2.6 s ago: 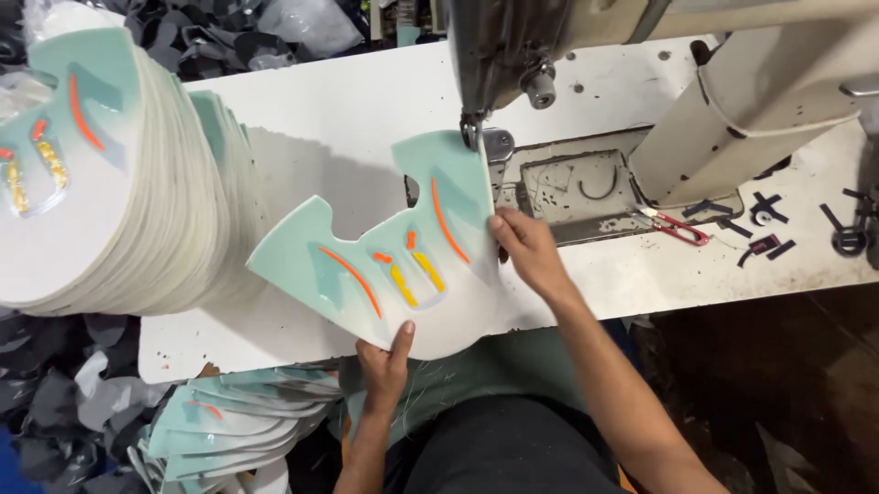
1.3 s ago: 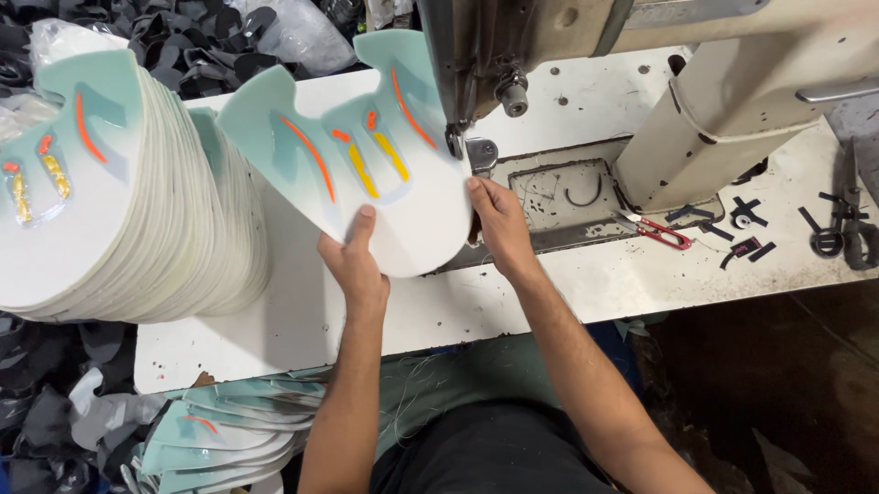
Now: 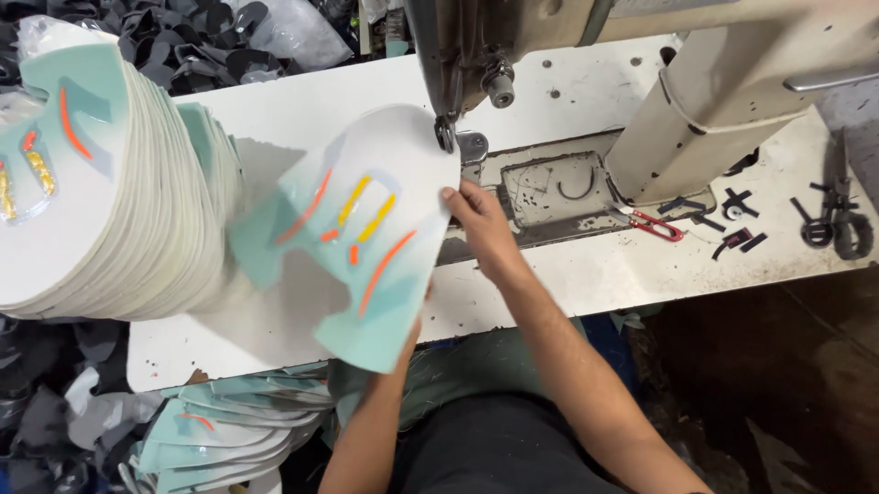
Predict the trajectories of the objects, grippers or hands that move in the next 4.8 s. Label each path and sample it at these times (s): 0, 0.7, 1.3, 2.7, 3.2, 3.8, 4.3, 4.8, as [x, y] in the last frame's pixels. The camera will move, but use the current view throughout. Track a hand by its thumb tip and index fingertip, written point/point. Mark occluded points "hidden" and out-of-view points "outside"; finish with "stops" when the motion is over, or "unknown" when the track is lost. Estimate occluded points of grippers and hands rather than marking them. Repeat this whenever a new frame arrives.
mint and white shoe upper: [360, 226] [381, 197] [383, 156] [392, 143] stops
mint and white shoe upper: [34, 178] [34, 178] [34, 178] [34, 178] [46, 206] [54, 288] [343, 369] [467, 313]
small stack of mint and white shoe uppers: hidden hidden hidden hidden [64, 221] [67, 293] [354, 368] [474, 318]
left hand: [406, 257]/[417, 257] [436, 281]/[402, 242] [426, 208]/[388, 172] [19, 159]/outside [43, 231]/[43, 220] [96, 357]/[2, 318] [291, 387]/[281, 333] [437, 345]/[382, 307]
right hand: [443, 190]/[432, 192] [460, 177]/[450, 183] [458, 180]/[456, 190] [562, 241]/[543, 237] [148, 260]/[130, 220] [237, 307]/[233, 222] [431, 350]/[461, 299] [532, 319]/[570, 279]

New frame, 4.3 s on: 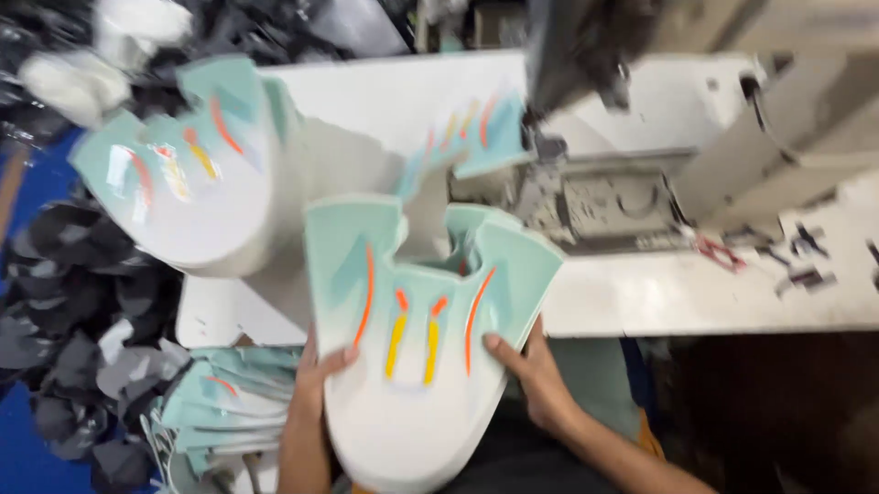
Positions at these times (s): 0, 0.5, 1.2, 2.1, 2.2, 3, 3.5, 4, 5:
mint and white shoe upper: [463, 137] [463, 137] [463, 137] [463, 137] [463, 137] [463, 137] [463, 137] [494, 100] hidden
mint and white shoe upper: [415, 343] [534, 308] [547, 305] [481, 308] [481, 306] [473, 281] stops
small stack of mint and white shoe uppers: [418, 346] [542, 321] [549, 307] [597, 315] stops
left hand: [353, 356]/[343, 305] [491, 337]/[440, 294] [517, 372]/[460, 311] [463, 388]/[437, 337] [463, 386]/[435, 334] [456, 343]/[443, 312] [461, 348]/[453, 316] [464, 349]/[449, 311] [456, 337]/[451, 315]
right hand: [491, 339]/[517, 297] [587, 324]/[626, 291] [585, 335]/[603, 297] [541, 194]/[522, 211] [536, 191]/[516, 212] [811, 165]/[849, 121] [780, 169]/[789, 139] [540, 136]/[540, 115] [564, 272]/[546, 282]

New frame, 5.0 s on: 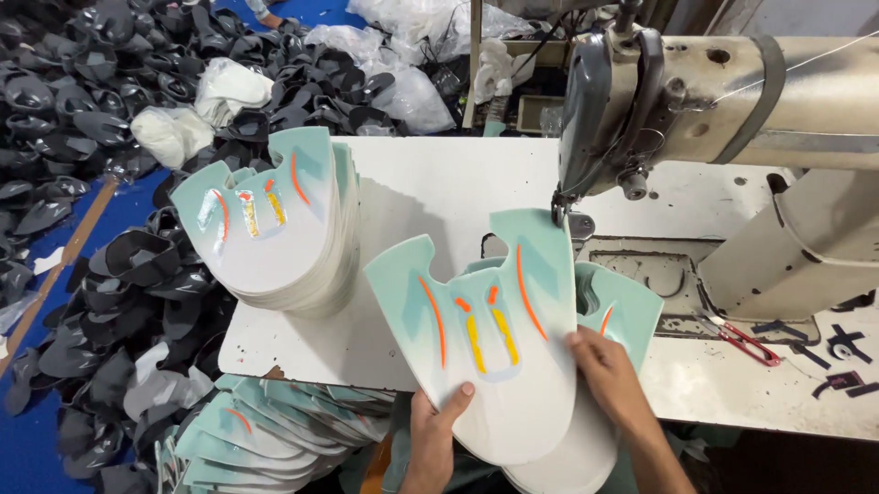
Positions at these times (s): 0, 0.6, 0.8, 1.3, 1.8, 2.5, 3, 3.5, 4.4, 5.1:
mint and white shoe upper: [488, 333] [486, 338] [485, 334] [485, 289] [490, 238] [487, 186] [471, 198] [473, 263] [496, 217] [499, 181]
left hand: [470, 385]/[466, 362] [468, 393]/[454, 353] [461, 391]/[448, 354] [454, 335]/[441, 308] [460, 275]/[447, 254] [463, 225]/[451, 211] [478, 250]/[467, 233] [440, 322]/[471, 299] [516, 302]/[484, 261] [519, 221]/[489, 193]
right hand: [581, 331]/[562, 339] [563, 332]/[544, 329] [560, 284]/[540, 286] [554, 273]/[535, 280] [556, 270]/[531, 276] [554, 242]/[537, 264] [554, 237]/[539, 262] [551, 251]/[536, 248] [559, 250]/[540, 250] [571, 241]/[555, 253]

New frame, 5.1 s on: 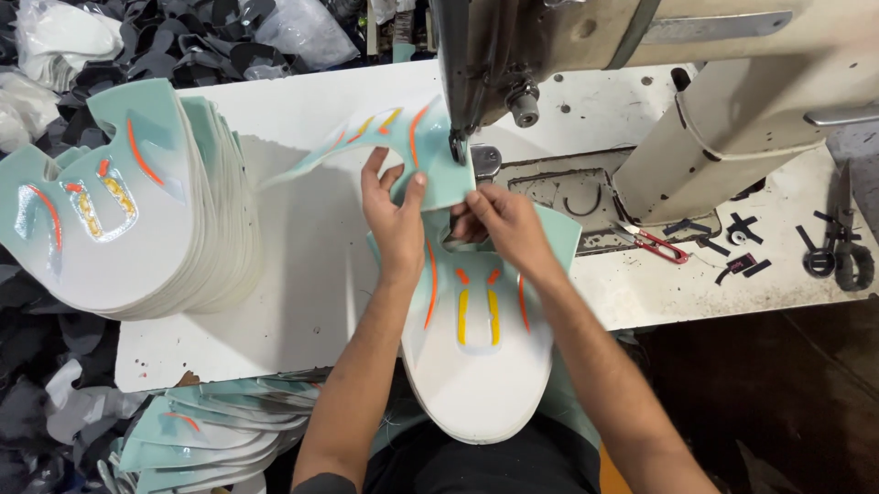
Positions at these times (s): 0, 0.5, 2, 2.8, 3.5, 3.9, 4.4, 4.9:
mint and white shoe upper: [385, 137] [389, 127] [403, 142] [403, 142] [391, 155] [436, 87] [494, 142] [494, 142]
mint and white shoe upper: [478, 316] [478, 316] [402, 321] [393, 298] [383, 327] [396, 319] [395, 300] [390, 255]
metal sewing machine lever: [841, 115] [783, 156] hidden [786, 144] hidden hidden hidden [820, 129]
left hand: [425, 178]/[389, 150] [416, 165]/[390, 143] [393, 402]/[377, 359] [388, 365]/[374, 331] [392, 378]/[377, 340] [404, 384]/[390, 350] [372, 348]/[359, 315] [363, 295]/[348, 266]
right hand: [481, 192]/[468, 207] [741, 161]/[785, 136] [466, 211]/[456, 222] [738, 151]/[796, 121] [481, 156]/[473, 138] [473, 158]/[467, 140] [489, 257]/[481, 267] [471, 216]/[457, 234]

